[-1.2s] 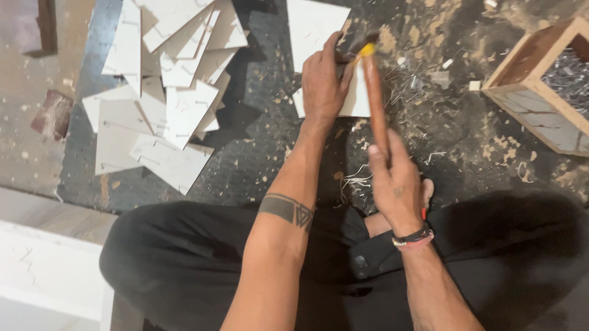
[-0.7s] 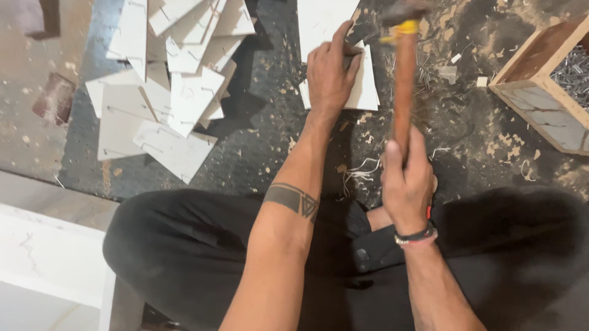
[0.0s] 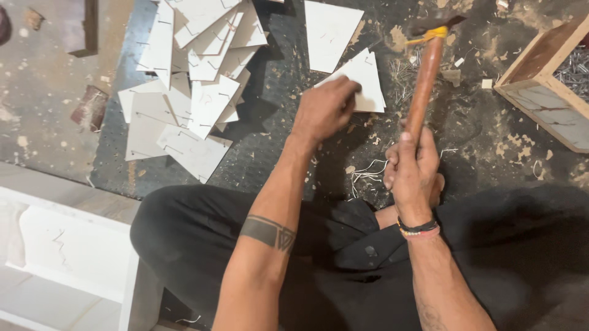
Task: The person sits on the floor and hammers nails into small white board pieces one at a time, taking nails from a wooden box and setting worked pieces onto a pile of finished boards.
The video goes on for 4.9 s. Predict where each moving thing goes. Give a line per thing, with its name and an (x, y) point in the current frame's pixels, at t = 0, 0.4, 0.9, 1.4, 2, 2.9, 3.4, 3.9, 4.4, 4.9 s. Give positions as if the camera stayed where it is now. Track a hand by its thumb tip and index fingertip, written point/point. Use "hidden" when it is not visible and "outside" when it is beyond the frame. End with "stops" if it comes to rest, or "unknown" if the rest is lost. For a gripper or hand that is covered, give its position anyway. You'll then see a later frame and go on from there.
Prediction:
wooden-handled hammer: (422, 89) (433, 97) (430, 99) (426, 100) (421, 102) (380, 104) (369, 106) (358, 114) (346, 125) (382, 108)
left hand: (350, 97)/(355, 89) (350, 126)/(349, 124) (341, 130)/(337, 122) (344, 139)/(339, 130) (332, 134)/(330, 129) (322, 86)/(323, 78) (322, 88)/(321, 81) (321, 91)/(321, 81) (321, 90)/(321, 83) (337, 116)/(338, 110)
right hand: (406, 134)/(400, 123) (413, 142)/(405, 131) (408, 141)/(402, 130) (404, 141)/(400, 131) (399, 142)/(396, 131) (366, 147)/(367, 135) (360, 151)/(364, 137) (361, 163)/(368, 144) (358, 162)/(365, 147) (378, 154)/(371, 146)

